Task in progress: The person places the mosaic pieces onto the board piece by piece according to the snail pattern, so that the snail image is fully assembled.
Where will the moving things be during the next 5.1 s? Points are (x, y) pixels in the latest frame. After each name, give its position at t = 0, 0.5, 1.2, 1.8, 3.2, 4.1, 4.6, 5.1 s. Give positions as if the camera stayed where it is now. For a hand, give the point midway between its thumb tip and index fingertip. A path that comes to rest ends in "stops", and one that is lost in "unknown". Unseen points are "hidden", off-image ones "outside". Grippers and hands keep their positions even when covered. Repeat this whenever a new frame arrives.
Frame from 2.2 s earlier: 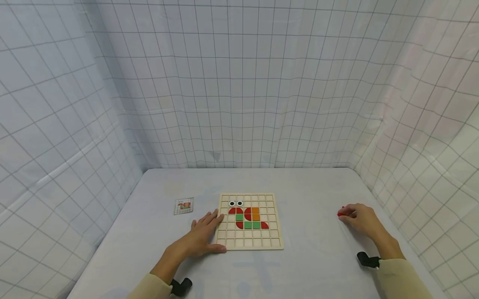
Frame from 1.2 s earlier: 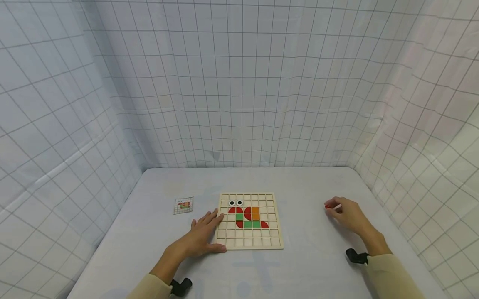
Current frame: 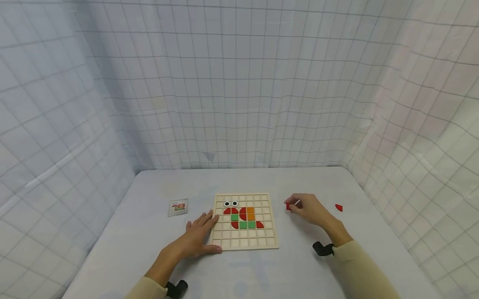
red quarter-circle mosaic piece: (288, 206) (274, 205) (261, 206) (258, 209) stops
right hand: (279, 207) (267, 205) (254, 206) (250, 208) (252, 211) (259, 209) (280, 205) (306, 203)

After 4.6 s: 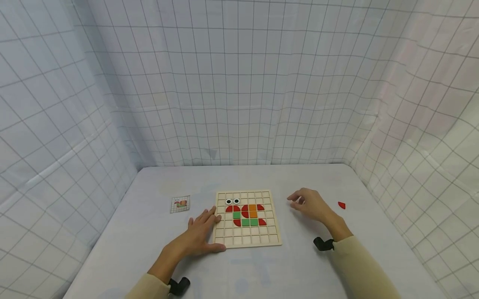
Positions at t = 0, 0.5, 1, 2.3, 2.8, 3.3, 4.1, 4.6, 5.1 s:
red quarter-circle mosaic piece: (342, 205) (342, 205) (342, 205) (339, 205) (334, 205) (323, 205) (299, 205) (281, 209) (275, 211)
right hand: (282, 203) (308, 201) (325, 202) (331, 207) (326, 207) (315, 208) (290, 209) (273, 212) (264, 214)

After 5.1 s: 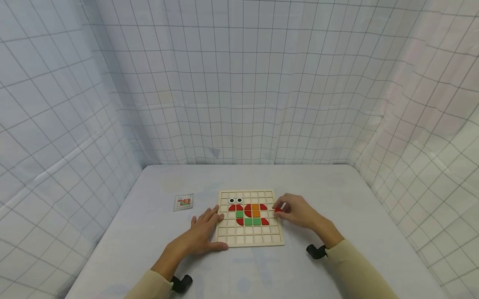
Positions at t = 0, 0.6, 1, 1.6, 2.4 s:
red quarter-circle mosaic piece: (278, 211) (271, 211) (267, 214) stops
right hand: (267, 213) (260, 214) (259, 215) stops

